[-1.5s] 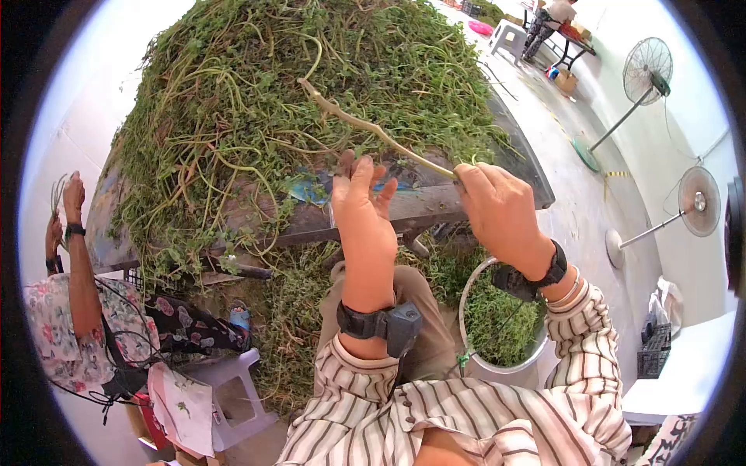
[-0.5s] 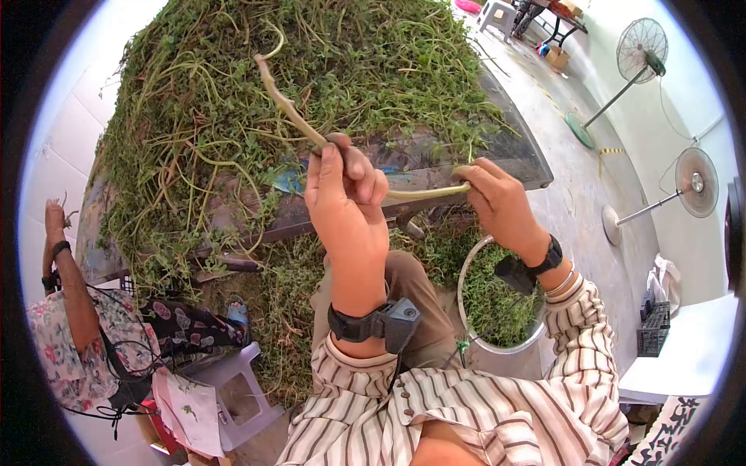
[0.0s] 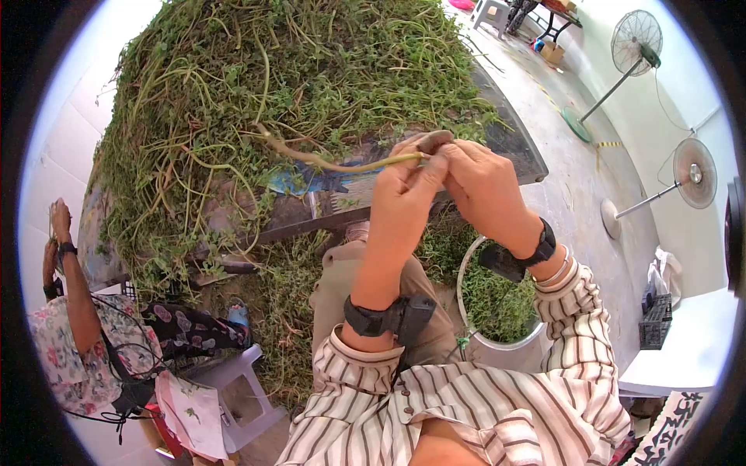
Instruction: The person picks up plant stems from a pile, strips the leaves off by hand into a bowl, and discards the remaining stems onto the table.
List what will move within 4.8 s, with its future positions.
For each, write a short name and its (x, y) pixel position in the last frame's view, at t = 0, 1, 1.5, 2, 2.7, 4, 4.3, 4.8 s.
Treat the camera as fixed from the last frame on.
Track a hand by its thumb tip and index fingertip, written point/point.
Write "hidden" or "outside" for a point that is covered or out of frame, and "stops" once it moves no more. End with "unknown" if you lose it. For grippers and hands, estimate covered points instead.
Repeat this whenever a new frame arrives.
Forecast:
long branching plant stem: (364, 168) (332, 150) (329, 152) (351, 154) (354, 156) (357, 155) (369, 154) (349, 154)
left hand: (442, 159)/(442, 143) (349, 139)/(371, 134) (342, 140)/(362, 137) (404, 142)/(410, 136) (403, 143)/(410, 139) (369, 145)/(398, 150) (402, 146)/(425, 158) (366, 142)/(394, 151)
right hand: (448, 171)/(441, 149) (423, 180)/(420, 164) (427, 186)/(423, 165) (419, 179)/(415, 162) (447, 180)/(442, 161) (455, 174)/(437, 170) (455, 170)/(449, 176) (543, 213)/(540, 211)

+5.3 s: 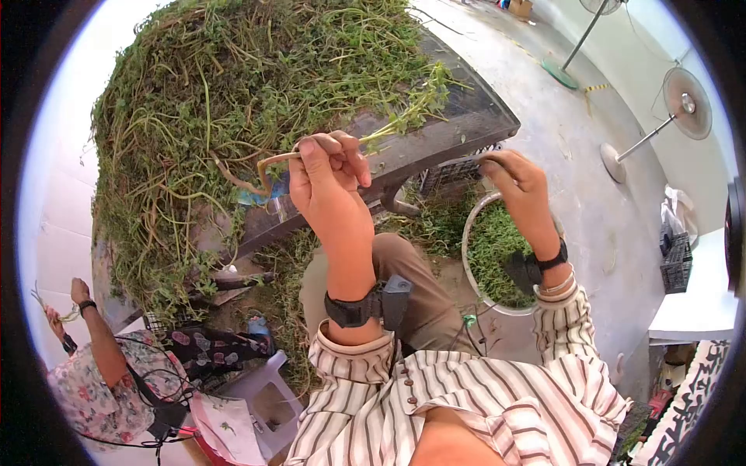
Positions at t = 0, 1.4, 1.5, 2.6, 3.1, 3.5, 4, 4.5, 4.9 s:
long branching plant stem: (294, 155) (279, 160) (277, 160) (314, 160) (308, 161) (317, 157) (321, 153) (288, 167) (297, 165)
left hand: (302, 141)/(333, 146) (289, 147)/(321, 152) (286, 148)/(318, 153) (383, 149)/(386, 141) (373, 144)/(369, 151) (389, 152)/(381, 157) (396, 151)/(389, 153) (338, 135)/(350, 141) (337, 137)/(351, 142)
right hand: (491, 166)/(486, 157) (445, 159)/(439, 143) (421, 150)/(415, 131) (419, 128)/(415, 114) (432, 130)/(428, 116) (443, 121)/(436, 115) (440, 115)/(433, 116) (453, 124)/(438, 125) (403, 138)/(391, 126)

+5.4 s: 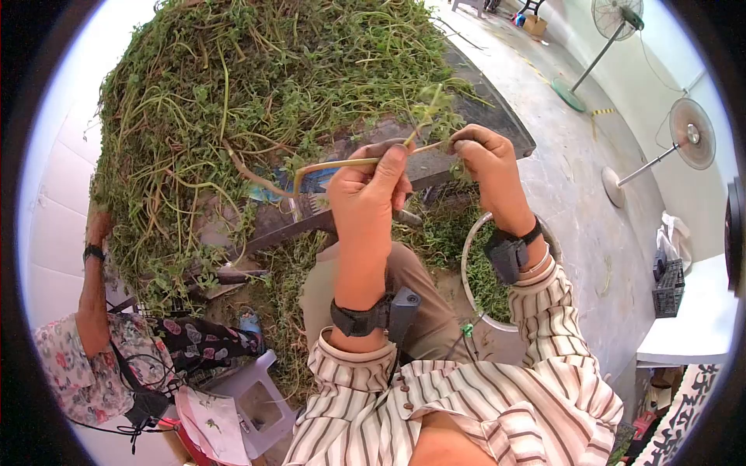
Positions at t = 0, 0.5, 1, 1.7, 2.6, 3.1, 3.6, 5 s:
long branching plant stem: (332, 164) (345, 162) (331, 165) (348, 162) (346, 164) (337, 164) (325, 168) (286, 142)
left hand: (397, 146)/(406, 148) (423, 152)/(428, 156) (393, 144)/(403, 148) (430, 159)/(433, 163) (418, 162)/(416, 166) (415, 165)/(414, 168) (422, 169)/(420, 175) (337, 146)/(362, 148)
right hand: (463, 151)/(454, 153) (470, 143)/(463, 145) (500, 139)/(490, 133) (488, 145)/(480, 141) (490, 161)/(475, 130) (451, 159)/(448, 158) (503, 191)/(498, 186) (452, 131)/(450, 123)

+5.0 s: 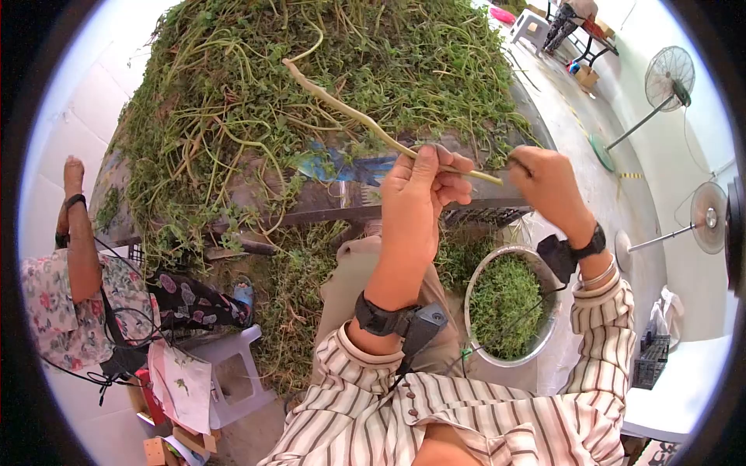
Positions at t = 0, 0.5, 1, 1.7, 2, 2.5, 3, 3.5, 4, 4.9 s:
long branching plant stem: (375, 127) (435, 91) (501, 84) (438, 158) (437, 156) (434, 157) (453, 159) (452, 157) (423, 149) (446, 175)
left hand: (426, 148)/(448, 157) (475, 179)/(475, 195) (486, 194)/(476, 191) (463, 159)/(462, 158) (457, 156)/(467, 162) (459, 155)/(467, 159) (473, 166)/(479, 167) (471, 162)/(477, 163) (448, 155)/(455, 154) (482, 165)/(472, 144)
right hand: (518, 165)/(517, 157) (470, 89)/(467, 102) (501, 102)/(499, 110) (478, 205)/(481, 185) (496, 165)/(490, 135) (487, 175)/(480, 169) (527, 152)/(523, 162) (474, 130)/(462, 102) (507, 57)/(493, 38) (521, 163)/(517, 142)

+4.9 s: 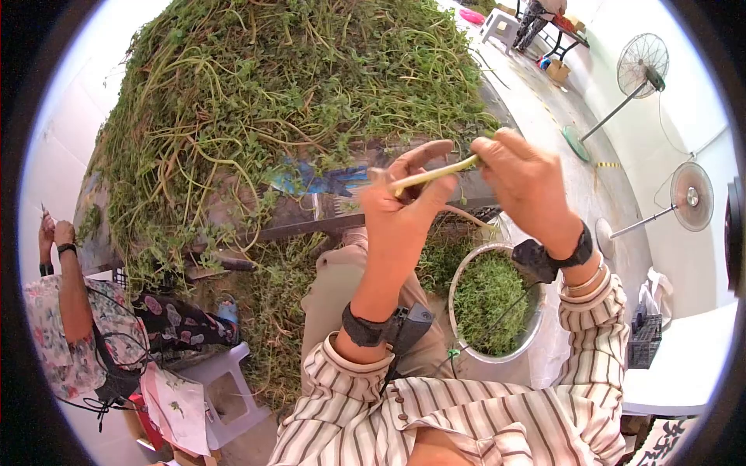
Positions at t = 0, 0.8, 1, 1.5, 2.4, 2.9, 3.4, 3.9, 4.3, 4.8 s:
long branching plant stem: (414, 181) (376, 170) (386, 169) (385, 171) (379, 170) (385, 173) (382, 173) (398, 176) (375, 173) (354, 175)
left hand: (448, 168)/(438, 148) (405, 151)/(421, 161) (415, 152)/(430, 162) (417, 159)/(430, 165) (404, 155)/(419, 159) (412, 158)/(429, 165) (407, 158)/(425, 166) (432, 164)/(440, 171) (399, 156)/(417, 164) (389, 154)/(407, 161)
right hand: (489, 162)/(483, 142) (473, 171)/(468, 153) (471, 167)/(463, 144) (489, 137)/(492, 137) (471, 159)/(460, 146) (480, 146)/(473, 151) (469, 170)/(452, 168) (478, 155)/(475, 164) (504, 137)/(493, 136) (480, 192)/(473, 186)

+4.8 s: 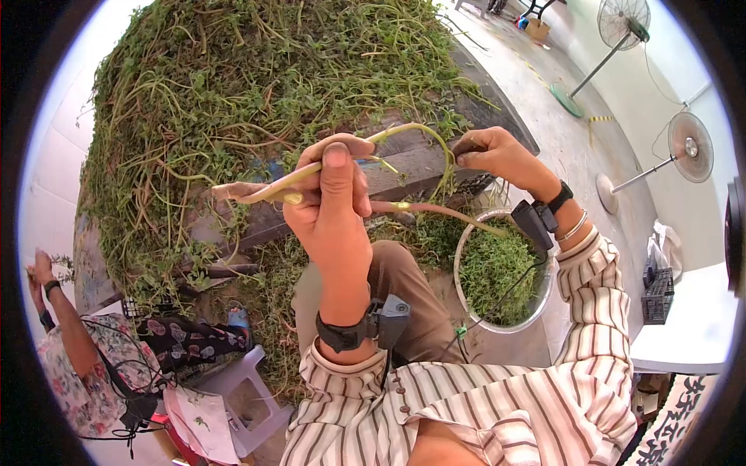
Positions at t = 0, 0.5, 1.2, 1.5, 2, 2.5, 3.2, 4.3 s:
long branching plant stem: (315, 169) (312, 171) (311, 170) (336, 165) (377, 162) (332, 168) (308, 173) (301, 177)
left hand: (331, 143)/(357, 146) (329, 147)/(356, 147) (321, 146)/(348, 145) (354, 148)/(377, 148) (397, 147)/(415, 147) (354, 144)/(377, 149) (322, 150)/(350, 144) (314, 156)/(335, 151)
right hand: (461, 162)/(453, 157) (459, 169)/(451, 159) (487, 155)/(485, 156) (501, 143)/(498, 148) (505, 126)/(503, 130) (516, 129)/(509, 128) (475, 179)/(460, 175) (482, 130)/(490, 135)

